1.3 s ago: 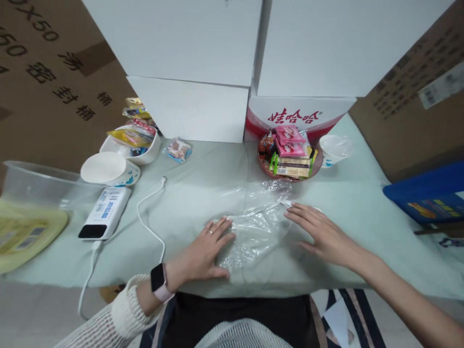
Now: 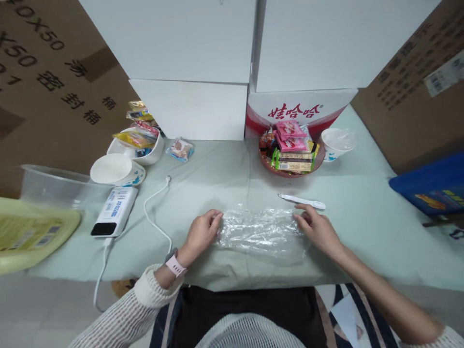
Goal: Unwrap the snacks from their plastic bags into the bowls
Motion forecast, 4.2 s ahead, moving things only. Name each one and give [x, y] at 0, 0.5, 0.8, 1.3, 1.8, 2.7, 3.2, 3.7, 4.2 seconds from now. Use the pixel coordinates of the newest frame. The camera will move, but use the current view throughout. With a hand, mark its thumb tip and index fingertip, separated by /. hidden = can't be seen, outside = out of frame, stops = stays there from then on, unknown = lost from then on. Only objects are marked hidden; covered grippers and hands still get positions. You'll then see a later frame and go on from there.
clear plastic wrap: [260, 232] [259, 233] [260, 231] [282, 236] [259, 224] [262, 246] [268, 241] [258, 216] [259, 235]
left hand: [222, 214]/[224, 222] [218, 215]/[221, 218] [228, 232]/[230, 217] [254, 233]/[266, 228] [249, 223]/[259, 222] [236, 243]/[255, 255] [242, 227]/[252, 233] [248, 222]/[253, 218] [238, 220]/[248, 226]
right hand: [296, 214]/[295, 208] [283, 269]/[274, 251] [289, 259]/[279, 255] [334, 213]/[312, 201] [270, 223]/[268, 223] [276, 236]/[271, 247] [288, 220]/[277, 195] [271, 215]/[270, 213] [279, 212]/[271, 222]

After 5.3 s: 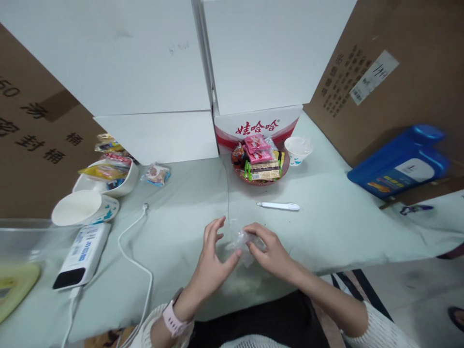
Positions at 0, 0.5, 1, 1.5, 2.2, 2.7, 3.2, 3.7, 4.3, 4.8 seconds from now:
clear plastic wrap: [240, 243] [295, 164] hidden hidden hidden hidden hidden hidden hidden hidden
blue and tan snack packs: [157, 174] [157, 174] [157, 174] [157, 175] [218, 222] [216, 229] [223, 241] [227, 241] [233, 241] [233, 243]
clear plastic wrap: [157, 174] [157, 174] [157, 174] [157, 176] [218, 217] [215, 225] [223, 238] [226, 260] [241, 241] [237, 243]
white utility knife: [279, 206] [279, 206] [279, 206] [270, 209] [246, 222] [274, 212] [283, 209] stops
left hand: [237, 247]/[228, 219] [231, 236]/[231, 228] [175, 219]/[182, 213] [167, 181]/[154, 171] [207, 216]/[218, 214] [205, 223]/[214, 224] [209, 245]/[211, 233] [210, 246]/[232, 234] [230, 249]/[231, 238] [209, 226]/[214, 232]
right hand: [249, 241]/[240, 234] [305, 167]/[305, 167] [285, 149]/[291, 158] [277, 214]/[275, 205] [251, 226]/[247, 226] [280, 214]/[279, 214] [234, 227]/[232, 227] [248, 283]/[241, 295] [278, 224]/[274, 226] [250, 249]/[244, 246]

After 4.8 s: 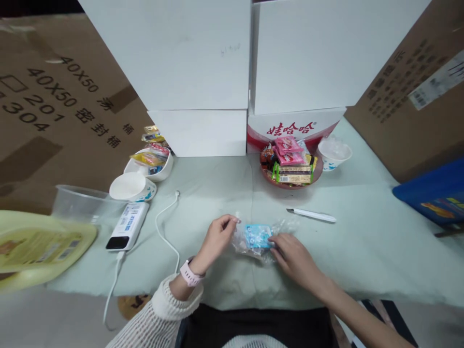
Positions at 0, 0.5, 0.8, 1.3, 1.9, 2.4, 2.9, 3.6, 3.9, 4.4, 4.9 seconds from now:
blue and tan snack packs: [258, 238] [259, 237] [258, 235] [249, 236] [254, 218] [321, 144] [312, 153] stops
clear plastic wrap: [261, 239] [258, 242] [268, 262] [263, 249] [262, 249] [257, 239] [259, 237] [254, 238] [257, 241] [259, 244] [253, 233]
left hand: [236, 218]/[239, 225] [253, 282]/[272, 277] [246, 249]/[254, 237] [234, 258]/[238, 232] [234, 261]/[241, 236] [236, 260]/[243, 238] [230, 268]/[240, 253] [252, 282]/[264, 271] [257, 285]/[253, 288] [226, 265]/[225, 269] [222, 218]/[221, 207]
right hand: [273, 248]/[266, 244] [274, 292]/[265, 295] [283, 236]/[270, 237] [253, 257]/[250, 239] [260, 231]/[252, 211] [315, 158]/[328, 142] [308, 170]/[309, 161] [300, 284]/[288, 283] [308, 283]/[296, 281] [304, 262]/[304, 267] [288, 219]/[288, 207]

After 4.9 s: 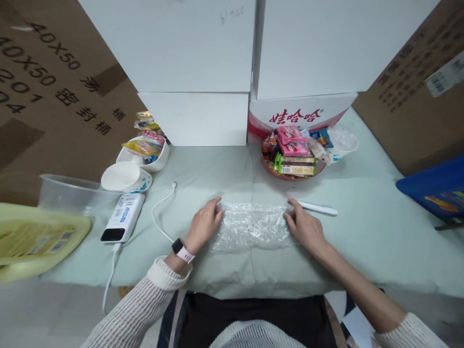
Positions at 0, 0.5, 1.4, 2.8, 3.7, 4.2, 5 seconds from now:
clear plastic wrap: [252, 225] [253, 225] [264, 241] [250, 238] [251, 237] [264, 236] [298, 214]
left hand: [221, 210]/[220, 199] [246, 245]/[241, 214] [245, 225]/[259, 220] [239, 236]/[249, 230] [237, 242]/[239, 216] [260, 241]/[263, 243] [265, 232]/[267, 220]
right hand: [289, 212]/[289, 199] [277, 248]/[275, 217] [278, 240]/[264, 231] [271, 225]/[271, 216] [268, 231]/[269, 226] [291, 217]/[281, 218] [310, 208]/[306, 209]

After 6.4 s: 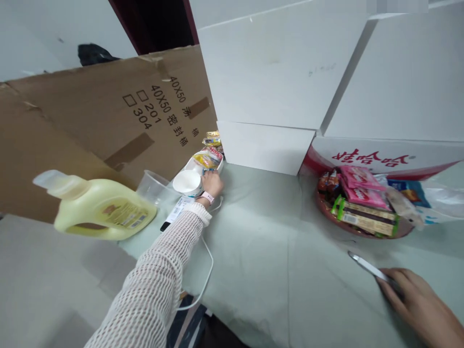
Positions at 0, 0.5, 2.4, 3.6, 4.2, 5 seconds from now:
white utility knife: [373, 272] [354, 269] [373, 266] [357, 233] [373, 244] [373, 244]
white square bowl: [205, 165] [219, 170] [283, 194] [299, 230] [302, 226] [326, 194]
yellow snack packs: [204, 160] [219, 167] [289, 193] [306, 226] [283, 194] [258, 226]
clear plastic wrap: hidden hidden [288, 193] [304, 224] [283, 191] [259, 223]
wrapped blue and yellow snack bundle: hidden hidden [289, 209] [301, 251] [299, 237] [333, 223]
wrapped red snack bundle: hidden hidden [309, 188] [331, 230] [323, 218] hidden
left hand: [220, 181]/[219, 173] [237, 181]/[243, 180] [284, 226]/[294, 228] [290, 240]/[311, 236] [287, 205]/[285, 201] [255, 220]/[262, 219]
right hand: [377, 280]/[378, 277] [358, 272]/[358, 266] unknown

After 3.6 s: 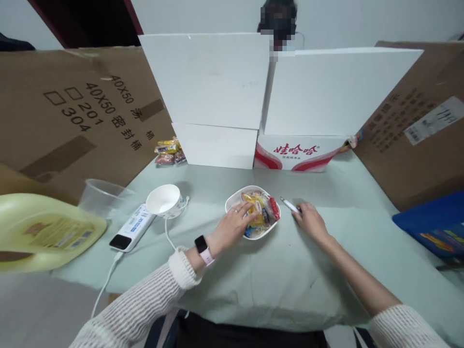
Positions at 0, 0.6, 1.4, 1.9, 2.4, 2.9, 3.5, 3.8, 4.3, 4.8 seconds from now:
white square bowl: [252, 213] [254, 209] [267, 181] [257, 168] [237, 180] stops
yellow snack packs: [254, 207] [232, 184] [217, 216] [231, 231] [246, 233] [251, 238] [258, 239] [260, 242] stops
clear plastic wrap: [254, 207] [234, 181] [218, 214] [233, 229] [250, 232] [251, 237] [256, 236] [263, 241] [270, 240] [274, 265]
wrapped blue and yellow snack bundle: [254, 229] [253, 219] [275, 202] [290, 190] stops
wrapped red snack bundle: [273, 207] [269, 201] hidden hidden [268, 171] stops
left hand: [245, 222]/[260, 215] [236, 192]/[237, 191] [214, 211]/[221, 210] [231, 221]/[234, 223] [244, 229]/[237, 220] [245, 235]/[252, 228] [227, 225]/[229, 228] [241, 247]/[241, 225] [240, 238]/[246, 238] [252, 308]/[260, 288]
right hand: [294, 213]/[294, 212] [271, 214]/[270, 206] [280, 186]/[279, 189] [273, 179]/[272, 181] [265, 202]/[259, 196] [255, 252]/[255, 233] [287, 235]/[284, 234] [293, 238]/[291, 220] [292, 231]/[286, 220] [312, 278]/[308, 278]

